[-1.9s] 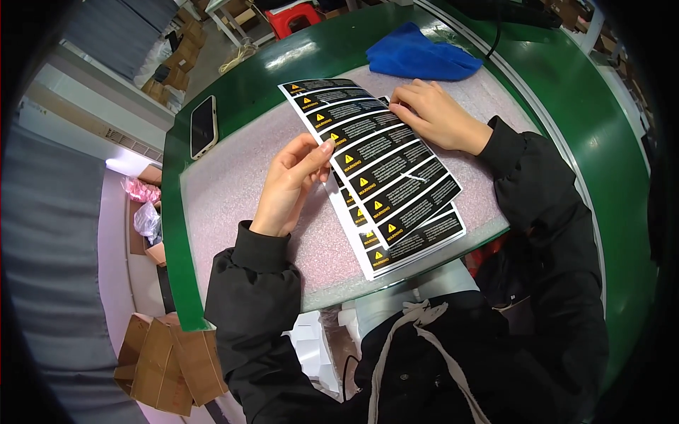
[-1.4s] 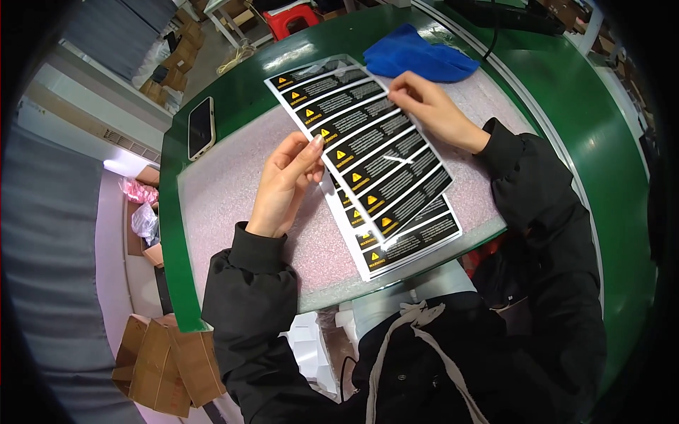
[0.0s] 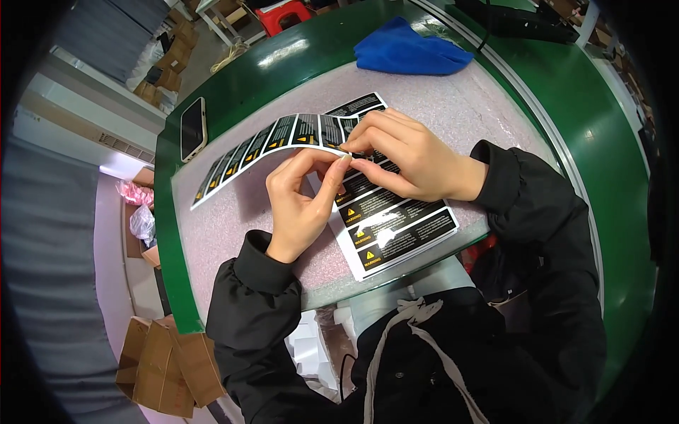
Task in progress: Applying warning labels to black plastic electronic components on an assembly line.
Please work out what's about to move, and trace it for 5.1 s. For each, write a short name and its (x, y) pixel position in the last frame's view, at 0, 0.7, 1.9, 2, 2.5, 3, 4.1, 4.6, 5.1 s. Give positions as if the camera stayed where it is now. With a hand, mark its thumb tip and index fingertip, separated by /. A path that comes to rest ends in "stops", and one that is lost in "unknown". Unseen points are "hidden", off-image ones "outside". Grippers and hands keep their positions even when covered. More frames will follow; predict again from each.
sheet of warning labels: (295, 136) (269, 137) (327, 131) (326, 131) (343, 141) stops
black warning label: hidden hidden (374, 102) (371, 87) (323, 75) (353, 67) (340, 67) (305, 54) (140, 323)
black warning label: hidden hidden hidden hidden (393, 176) (378, 181) hidden hidden hidden
long black plastic housing: (517, 21) (517, 21) (517, 21) (517, 21) (517, 21) (517, 21) (566, 78) (591, 33) outside
left hand: (344, 163)/(341, 164) (355, 176)/(350, 172) (307, 202)/(371, 148) (306, 211)/(367, 145) (326, 213)/(335, 121) (332, 192)/(327, 125) (343, 160)/(331, 115) (321, 152)/(305, 105) (328, 354)/(205, 303)
right hand: (363, 168)/(357, 149) (364, 168)/(367, 156) (379, 165)/(360, 144) (377, 170)/(357, 148) (379, 208)/(360, 159) (393, 168)/(388, 154) (589, 81)/(608, 95) unknown

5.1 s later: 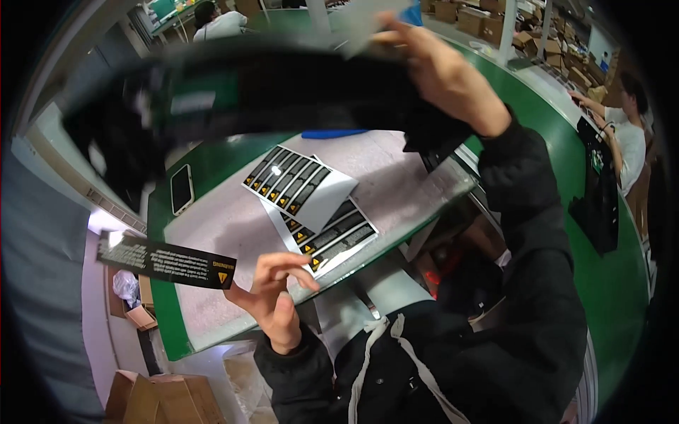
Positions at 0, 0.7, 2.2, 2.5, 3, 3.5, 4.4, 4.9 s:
black warning label: (167, 262) (185, 201) (209, 190) (212, 182) (212, 183) (216, 167) (220, 164) (221, 157)
black warning label: hidden (353, 182) (389, 207) (389, 201) (392, 203) (389, 193) (387, 192) (385, 189)
long black plastic housing: (265, 95) (313, 232) (338, 242) (342, 234) (349, 231) (345, 210) (342, 207) (341, 195)
left hand: (279, 293)/(208, 254) (301, 244)/(224, 244) (341, 234)/(255, 215) (340, 233)/(252, 215) (341, 234)/(252, 220) (342, 222)/(255, 208) (342, 222)/(258, 206) (340, 218)/(258, 203)
right hand: (410, 60)/(385, 26) (411, 195)/(391, 160) (402, 195)/(399, 181) (417, 187)/(404, 155) (420, 181)/(407, 133) (420, 176)/(409, 129) (416, 174)/(408, 129) (422, 168)/(423, 128)

